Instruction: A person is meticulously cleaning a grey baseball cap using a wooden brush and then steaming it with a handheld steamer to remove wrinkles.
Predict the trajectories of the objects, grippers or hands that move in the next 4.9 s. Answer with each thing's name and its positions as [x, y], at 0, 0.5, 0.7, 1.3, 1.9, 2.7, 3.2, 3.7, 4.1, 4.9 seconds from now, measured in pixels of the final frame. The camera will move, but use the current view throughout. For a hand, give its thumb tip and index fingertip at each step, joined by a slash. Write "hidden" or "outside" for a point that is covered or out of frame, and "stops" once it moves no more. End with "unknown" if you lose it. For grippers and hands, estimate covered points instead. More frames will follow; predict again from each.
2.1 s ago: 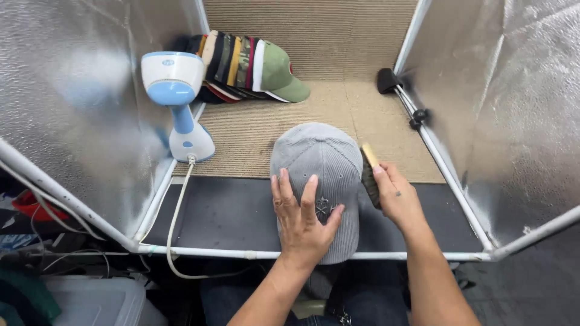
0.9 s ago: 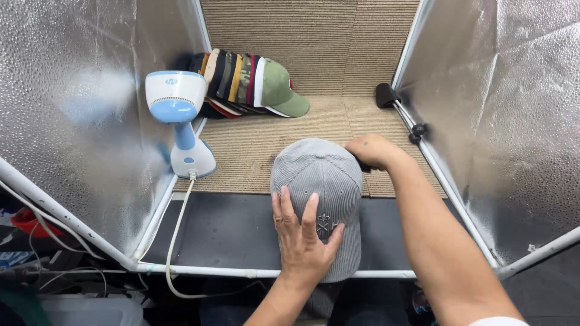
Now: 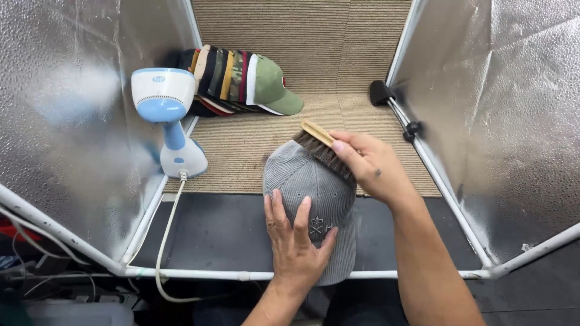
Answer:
wooden bristle brush: [326, 149] [344, 161] [360, 181] [313, 144] [333, 153] [314, 132] [311, 151] [256, 158] [252, 177] [255, 190]
left hand: [337, 228]/[308, 201] [336, 230]/[308, 203] [334, 233]/[305, 205] [331, 158]/[293, 122] [330, 164]/[327, 147] [315, 135]/[309, 131] [311, 167]/[311, 141] [260, 166]/[248, 152] [255, 181]/[241, 173] [257, 195]/[252, 192]
right hand: [337, 146]/[327, 136] [358, 166]/[350, 146] [340, 150]/[347, 167] [299, 201]/[306, 173] [300, 216]/[301, 200] [300, 213]/[300, 197] [302, 213]/[301, 195] [298, 217]/[307, 187] [298, 223]/[348, 170] [300, 223]/[345, 174]

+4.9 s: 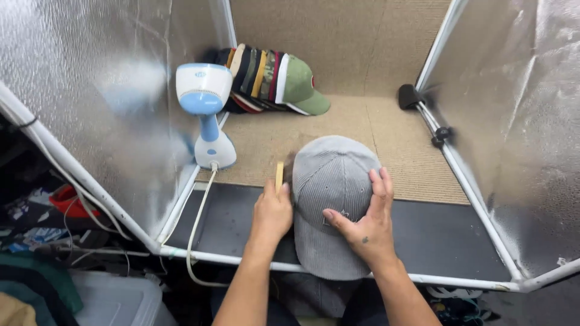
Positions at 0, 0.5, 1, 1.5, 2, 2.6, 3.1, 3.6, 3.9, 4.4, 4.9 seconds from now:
wooden bristle brush: [281, 181] [340, 146] [299, 140] [299, 146] [298, 141] [281, 187] [284, 192] [337, 148] [284, 168] [297, 180] [286, 182]
left hand: [283, 186]/[277, 183] [339, 164]/[333, 146] [310, 133]/[289, 143] [311, 139]/[311, 146] [298, 146]/[295, 138] [284, 194]/[276, 187] [287, 197]/[281, 197] [335, 159]/[334, 140] [299, 155]/[286, 165] [300, 199]/[285, 172] [292, 196]/[276, 178]
right hand: [324, 215]/[372, 171] [328, 215]/[372, 171] [327, 212]/[370, 169] [326, 215]/[370, 170] [324, 215]/[371, 170] [325, 214]/[370, 170] [326, 215]/[372, 171] [325, 212]/[369, 170] [329, 216]/[370, 172] [355, 158]/[375, 172] [339, 137]/[335, 141]

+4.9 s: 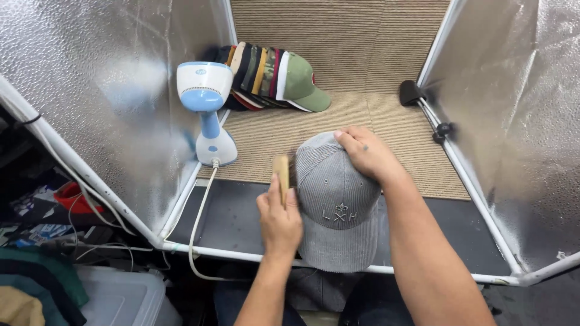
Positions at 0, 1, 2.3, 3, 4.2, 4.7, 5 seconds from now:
wooden bristle brush: [285, 179] [288, 159] [349, 130] [296, 130] [366, 128] [362, 129] [356, 131]
left hand: [290, 193]/[275, 176] [287, 169]/[275, 158] [354, 125]/[350, 126] [292, 139]/[292, 139] [363, 209]/[343, 179] stops
right hand: [337, 134]/[333, 138] [353, 136]/[347, 137] [322, 208]/[329, 186] [324, 211]/[330, 187] [373, 128]/[370, 120] [366, 125]/[363, 119] [358, 132]/[357, 140]

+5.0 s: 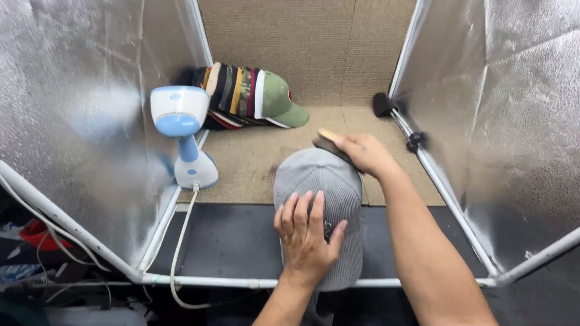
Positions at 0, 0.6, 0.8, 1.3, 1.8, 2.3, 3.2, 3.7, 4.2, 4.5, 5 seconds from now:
wooden bristle brush: [333, 146] [318, 152] [344, 153] [324, 146] [334, 150] [332, 149] [310, 165] [344, 143] [368, 198] [364, 177] [308, 169]
right hand: [335, 147]/[336, 154] [321, 153]/[320, 142] [342, 145]/[344, 157] [327, 144]/[319, 136] [335, 143]/[329, 142] [336, 144]/[330, 144] [317, 173]/[309, 157] [354, 145]/[353, 131] [371, 189]/[366, 181] [374, 182]/[372, 155] [310, 182]/[307, 160]

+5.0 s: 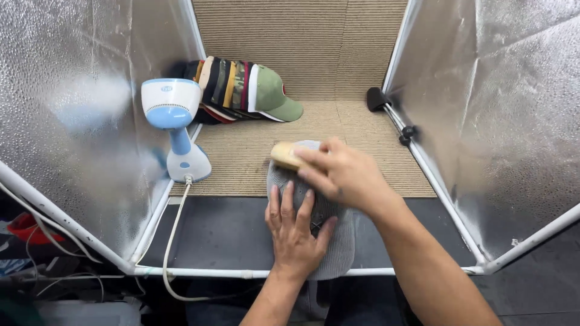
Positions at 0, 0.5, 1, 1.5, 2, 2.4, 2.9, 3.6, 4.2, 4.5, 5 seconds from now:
wooden bristle brush: [299, 160] [351, 141] [324, 153] [326, 144] [355, 152] [365, 183] [366, 188] [296, 233] [277, 261] [301, 289] [299, 260]
left hand: [335, 218]/[311, 192] [316, 234]/[281, 205] [296, 260]/[295, 256] [299, 261]/[298, 259] [298, 260]/[299, 260] [297, 261]/[297, 262] [294, 259]/[295, 259] [290, 260]/[292, 264] [296, 273]/[292, 259] [297, 276]/[306, 271] [283, 260]/[290, 253]
right hand: [302, 173]/[299, 152] [353, 155]/[363, 126] [326, 173]/[327, 149] [327, 164]/[328, 145] [360, 159]/[362, 139] [370, 187]/[376, 168] [374, 190]/[378, 171] [302, 255]/[300, 232] [279, 281]/[273, 260] [312, 308]/[297, 285] [307, 285]/[298, 255]

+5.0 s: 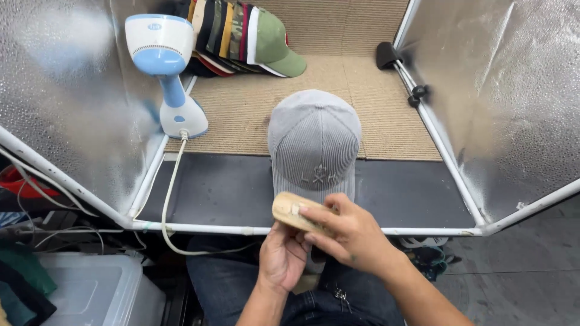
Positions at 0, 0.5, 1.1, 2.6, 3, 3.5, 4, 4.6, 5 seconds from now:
wooden bristle brush: [304, 215] [334, 226] [385, 180] [340, 216] [337, 204] [374, 163] [403, 136] [292, 194] [291, 187]
left hand: [285, 215]/[293, 208] [286, 212]/[293, 210] [285, 214]/[292, 208] [296, 220]/[300, 214] [302, 219]/[305, 214] [302, 216]/[306, 215] [301, 217]/[305, 209] stops
right hand: [311, 238]/[303, 209] [341, 249]/[336, 207] [383, 198]/[393, 170] [347, 237]/[342, 198] [345, 215]/[345, 189] [378, 178]/[380, 149] [402, 157]/[424, 125] [300, 202]/[292, 181] [301, 192]/[293, 173]

